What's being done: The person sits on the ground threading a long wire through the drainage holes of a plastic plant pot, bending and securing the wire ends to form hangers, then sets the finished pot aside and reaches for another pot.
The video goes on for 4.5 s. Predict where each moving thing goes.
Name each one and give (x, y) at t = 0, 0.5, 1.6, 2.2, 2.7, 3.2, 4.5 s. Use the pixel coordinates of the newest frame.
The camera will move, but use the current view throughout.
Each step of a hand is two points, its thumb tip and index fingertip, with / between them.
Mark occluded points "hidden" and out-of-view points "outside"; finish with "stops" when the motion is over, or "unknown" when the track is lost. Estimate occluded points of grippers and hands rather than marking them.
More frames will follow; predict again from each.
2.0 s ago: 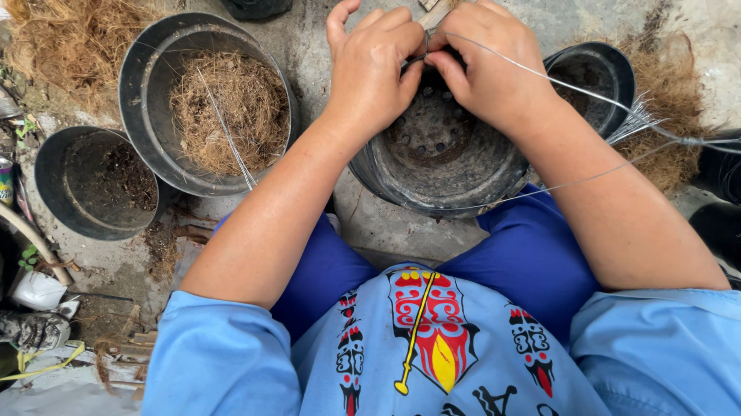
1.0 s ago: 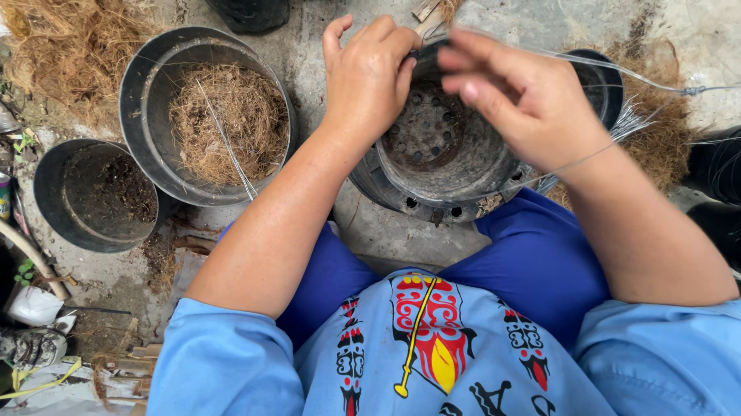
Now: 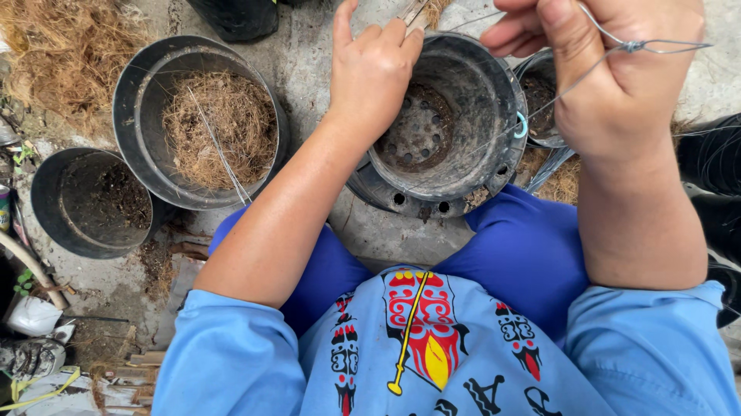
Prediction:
black plastic plant pot: (442, 118) (443, 114) (475, 140) (461, 137) (466, 140) (460, 156) (417, 192)
thin metal wire hanger: (596, 40) (581, 13) (580, 105) (586, 130) (580, 155) (499, 57) (486, 48)
left hand: (403, 45)/(415, 32) (382, 66)/(380, 59) (410, 164)/(387, 166) (392, 100)/(387, 87) (470, 72)/(477, 49) (440, 78)/(441, 71) (397, 114)/(398, 107)
right hand: (545, 52)/(543, 30) (499, 39)/(502, 29) (413, 145)/(409, 141) (484, 90)/(487, 78) (489, 61)/(493, 57) (485, 62)/(486, 60) (447, 82)/(447, 80)

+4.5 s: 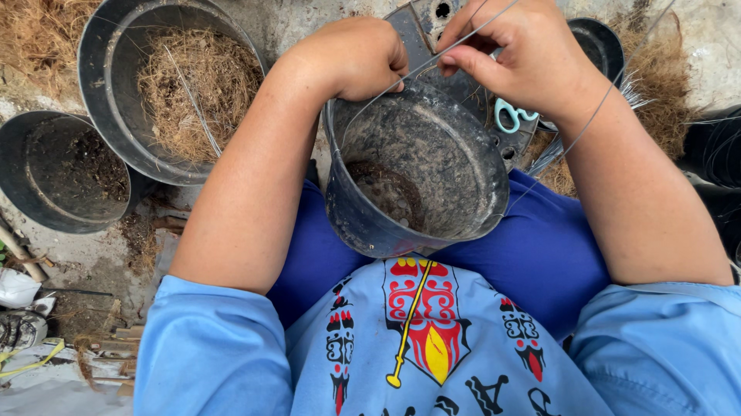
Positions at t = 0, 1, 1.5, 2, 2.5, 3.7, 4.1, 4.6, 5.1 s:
thin metal wire hanger: (498, 16) (504, 21) (505, 21) (504, 21) (504, 21) (493, 31) (479, 19) (484, 19) (457, 16)
right hand: (454, 54)/(454, 52) (441, 74)/(444, 67) (442, 74)/(445, 67) (441, 72)/(444, 65) (439, 75)/(442, 68) (433, 93)/(430, 83) (429, 110)/(425, 102) (437, 104)/(438, 100) (444, 94)/(442, 92)

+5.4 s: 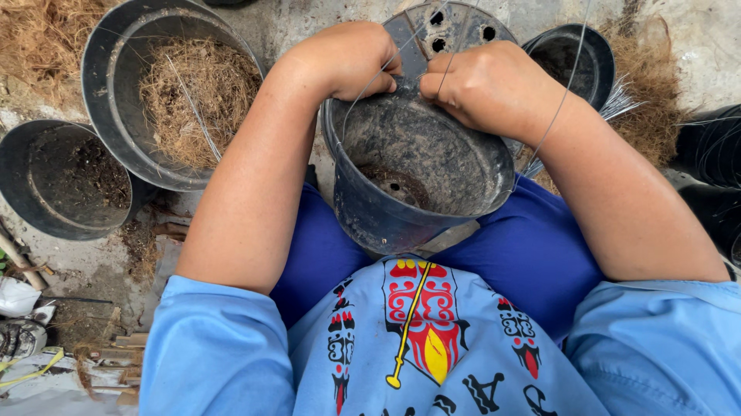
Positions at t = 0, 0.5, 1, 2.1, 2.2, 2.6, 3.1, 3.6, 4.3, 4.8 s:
black plastic plant pot: (419, 164) (433, 160) (453, 158) (450, 176) (449, 175) (447, 175) (444, 175) (442, 172) (444, 166) (452, 140)
thin metal wire hanger: (461, 25) (497, 40) (575, 98) (546, 59) (543, 58) (530, 50) (473, 47) (451, 26) (540, 46) (557, 16)
left hand: (389, 89)/(393, 76) (391, 79)/(402, 68) (398, 81)/(418, 65) (396, 90)/(413, 84) (396, 90)/(412, 83) (394, 90)/(411, 84) (390, 92)/(408, 87) (388, 90)/(411, 85) (393, 82)/(415, 70) (395, 71)/(410, 56)
right hand: (439, 99)/(439, 96) (439, 88)/(448, 83) (448, 74)/(457, 71) (447, 88)/(456, 81) (444, 90)/(455, 82) (442, 92)/(451, 85) (441, 103)/(444, 99) (446, 112)/(446, 111) (456, 78)/(460, 70) outside

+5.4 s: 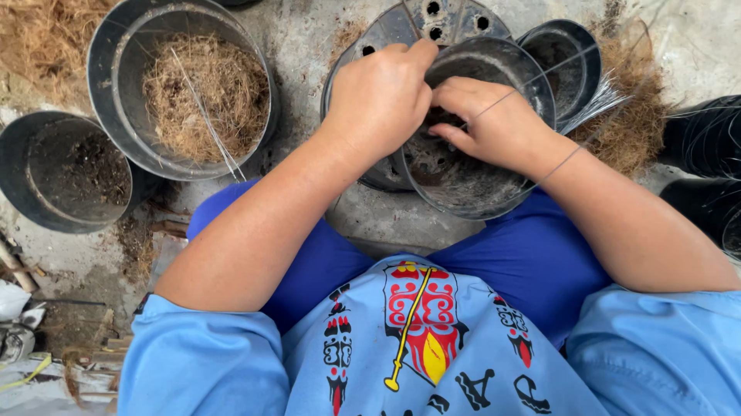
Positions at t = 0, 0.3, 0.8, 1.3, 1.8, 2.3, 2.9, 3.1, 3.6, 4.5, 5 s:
black plastic plant pot: (469, 134) (467, 139) (455, 152) (449, 164) (444, 164) stops
thin metal wire hanger: (544, 75) (546, 81) (555, 118) (579, 90) stops
left hand: (416, 81)/(421, 60) (412, 87)/(415, 72) (402, 96)/(405, 80) (402, 104)/(401, 89) (396, 106)/(394, 91) (394, 104)/(392, 90) (390, 104)/(389, 90) stops
right hand: (434, 135)/(430, 105) (421, 140)/(420, 130) (444, 131)/(445, 130) (437, 88)/(448, 86) (429, 85)/(442, 83) (427, 84)/(440, 84) (425, 82)/(438, 83) stops

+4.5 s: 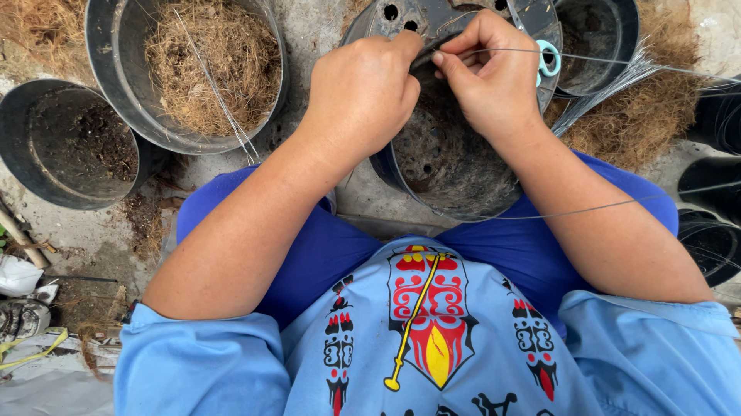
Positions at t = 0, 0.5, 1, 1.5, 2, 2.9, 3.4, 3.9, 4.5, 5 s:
black plastic plant pot: (456, 139) (456, 139) (453, 132) (444, 138) (442, 154) (449, 162) stops
thin metal wire hanger: (608, 61) (608, 60) (605, 52) (509, 78) (508, 88) (538, 106) (537, 106) stops
left hand: (402, 74)/(404, 59) (402, 74)/(404, 61) (397, 67)/(402, 51) (389, 58)/(399, 48) (393, 69)/(400, 62) (401, 76)/(407, 74) stops
right hand: (439, 54)/(453, 53) (438, 54)/(452, 53) (441, 55)/(454, 55) (437, 67)/(440, 69) (426, 78)/(436, 77) (432, 85)/(447, 81) (431, 86)/(446, 82) (435, 86)/(446, 81) (434, 84)/(445, 81) (440, 78)/(445, 82)

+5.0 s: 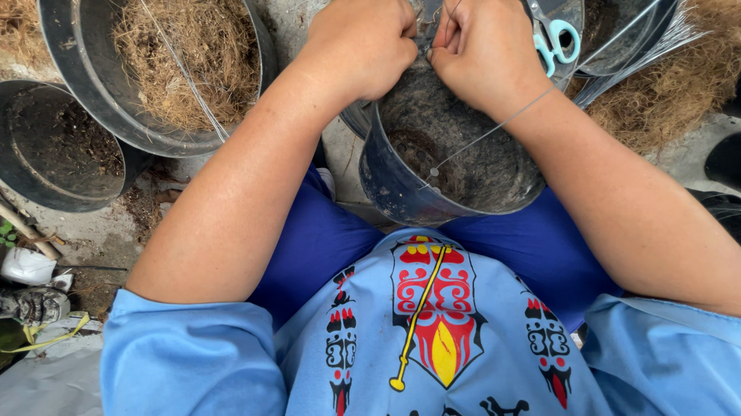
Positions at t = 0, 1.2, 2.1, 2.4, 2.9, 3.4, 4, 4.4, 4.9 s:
thin metal wire hanger: (553, 86) (571, 83) (588, 94) (608, 111) (625, 127) (628, 126) (617, 124) (634, 120) (605, 95)
left hand: (405, 46)/(409, 43) (403, 54)/(398, 51) (407, 58)/(402, 49) (410, 66)/(404, 59) (418, 67)/(412, 56) (422, 68)/(410, 59) (412, 67)/(402, 61) (417, 63)/(408, 56) (413, 52)/(412, 52)
right hand: (446, 47)/(451, 52) (431, 51)/(445, 45) (439, 50)/(452, 48) (429, 52)/(441, 49) (451, 50)/(461, 46) (450, 46)/(462, 45) (432, 57)/(445, 57) (451, 57)/(463, 53) (454, 51)/(462, 60)

